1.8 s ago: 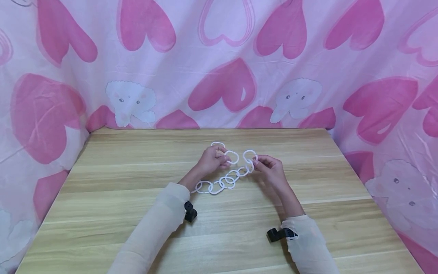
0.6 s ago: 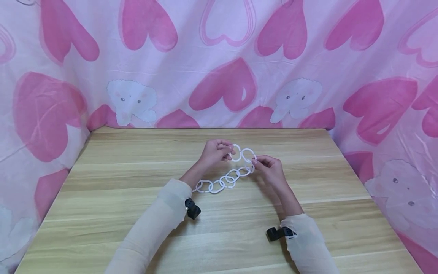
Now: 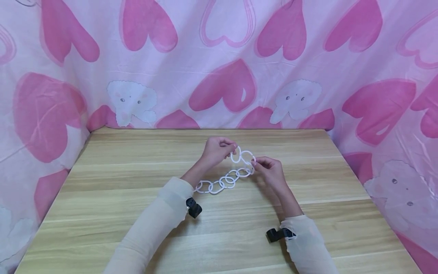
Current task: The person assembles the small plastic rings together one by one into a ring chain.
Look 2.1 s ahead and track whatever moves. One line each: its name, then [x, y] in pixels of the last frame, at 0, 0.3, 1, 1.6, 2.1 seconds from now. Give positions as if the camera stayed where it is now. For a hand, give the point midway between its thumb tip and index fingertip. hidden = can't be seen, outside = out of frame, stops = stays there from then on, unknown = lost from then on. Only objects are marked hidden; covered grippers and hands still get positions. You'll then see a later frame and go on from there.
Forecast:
white plastic ring: [235, 154] [237, 154] [241, 153] [244, 154] [245, 156]
left hand: [237, 146] [238, 145] [240, 145] [245, 147] [247, 149]

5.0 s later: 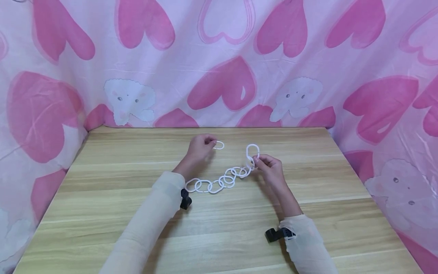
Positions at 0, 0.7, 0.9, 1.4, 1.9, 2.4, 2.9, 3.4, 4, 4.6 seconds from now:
white plastic ring: [218, 145] [217, 145] [217, 145] [213, 146] [210, 148] [211, 149] [209, 152] [210, 151] [211, 149] [215, 147]
left hand: [216, 142] [211, 146] [212, 145] [210, 152] [212, 147] [213, 150] [211, 154] [213, 152] [213, 147] [214, 143]

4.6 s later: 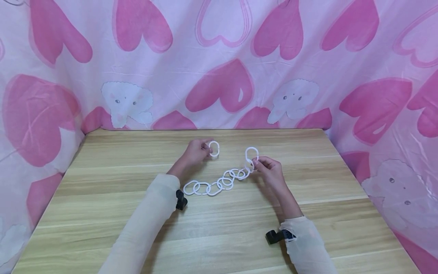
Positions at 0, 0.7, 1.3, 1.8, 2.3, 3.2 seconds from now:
white plastic ring: [252, 155] [249, 156] [246, 157] [245, 161] stops
white plastic ring: [214, 149] [220, 148] [227, 147] [233, 148] [240, 151] [241, 156]
left hand: [212, 145] [219, 145] [225, 143] [232, 144] [239, 147] [242, 153]

